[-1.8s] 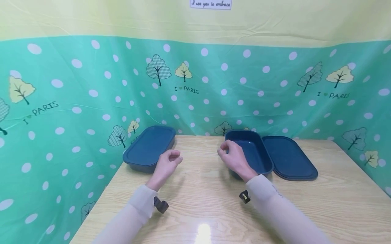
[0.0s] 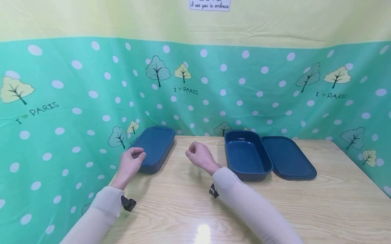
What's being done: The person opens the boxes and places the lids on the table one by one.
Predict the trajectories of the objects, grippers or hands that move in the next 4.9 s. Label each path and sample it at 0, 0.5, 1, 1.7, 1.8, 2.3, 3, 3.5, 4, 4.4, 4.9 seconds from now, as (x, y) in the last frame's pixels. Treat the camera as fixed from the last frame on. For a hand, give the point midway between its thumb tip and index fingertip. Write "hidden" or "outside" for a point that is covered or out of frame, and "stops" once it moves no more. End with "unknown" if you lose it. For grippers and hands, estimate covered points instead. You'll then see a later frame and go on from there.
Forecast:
left hand: (140, 152) (129, 150) (123, 150) (119, 152) (119, 152) (119, 154) (120, 154) (122, 154) (123, 154) (125, 154) (128, 154)
right hand: (185, 152) (175, 153) (166, 155) (157, 161) (157, 162) (156, 161) (156, 162) (157, 162) (159, 162) (161, 161) (165, 161)

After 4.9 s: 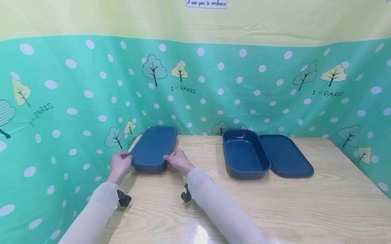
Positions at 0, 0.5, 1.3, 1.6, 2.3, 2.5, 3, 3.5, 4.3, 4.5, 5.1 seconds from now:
dark blue box lid: (154, 145) (155, 145) (159, 145) (159, 145) (162, 145) (163, 145) (165, 145) (166, 145) (169, 145) stops
dark blue plastic box: (150, 169) (152, 169) (156, 169) (156, 169) (160, 169) (161, 169) (162, 169) (164, 169) (167, 169) stops
left hand: (125, 155) (127, 156) (132, 156) (133, 156) (136, 156) (137, 156) (139, 156) (140, 156) (143, 156) stops
right hand: (163, 161) (165, 161) (169, 160) (170, 159) (173, 159) (175, 159) (176, 158) (178, 158) (181, 158) (182, 158) (184, 158)

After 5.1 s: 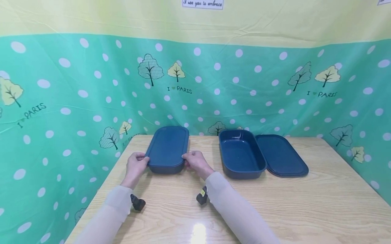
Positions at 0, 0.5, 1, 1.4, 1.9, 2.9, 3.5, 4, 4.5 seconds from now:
dark blue box lid: (168, 146) (170, 146) (171, 146) (173, 146) (174, 146) (177, 147) (179, 147) stops
dark blue plastic box: (166, 170) (168, 170) (170, 170) (171, 170) (173, 170) (176, 171) (177, 171) stops
left hand: (142, 157) (144, 157) (146, 157) (147, 157) (149, 157) (152, 157) stops
right hand: (181, 159) (183, 158) (185, 159) (186, 158) (188, 158) (191, 159) (193, 159) stops

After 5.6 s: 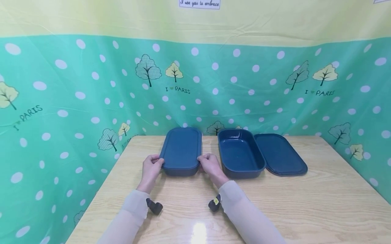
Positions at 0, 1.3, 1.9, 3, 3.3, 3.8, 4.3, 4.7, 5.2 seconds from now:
left hand: (157, 159) (161, 160) (163, 160) (165, 159) stops
right hand: (196, 160) (199, 161) (202, 162) (202, 158) stops

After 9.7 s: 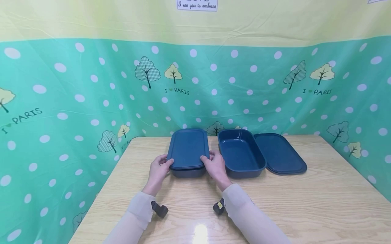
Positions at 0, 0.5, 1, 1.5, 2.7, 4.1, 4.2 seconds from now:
left hand: (167, 158) (166, 158) (167, 156) (172, 157) (182, 165) (185, 169) (185, 169)

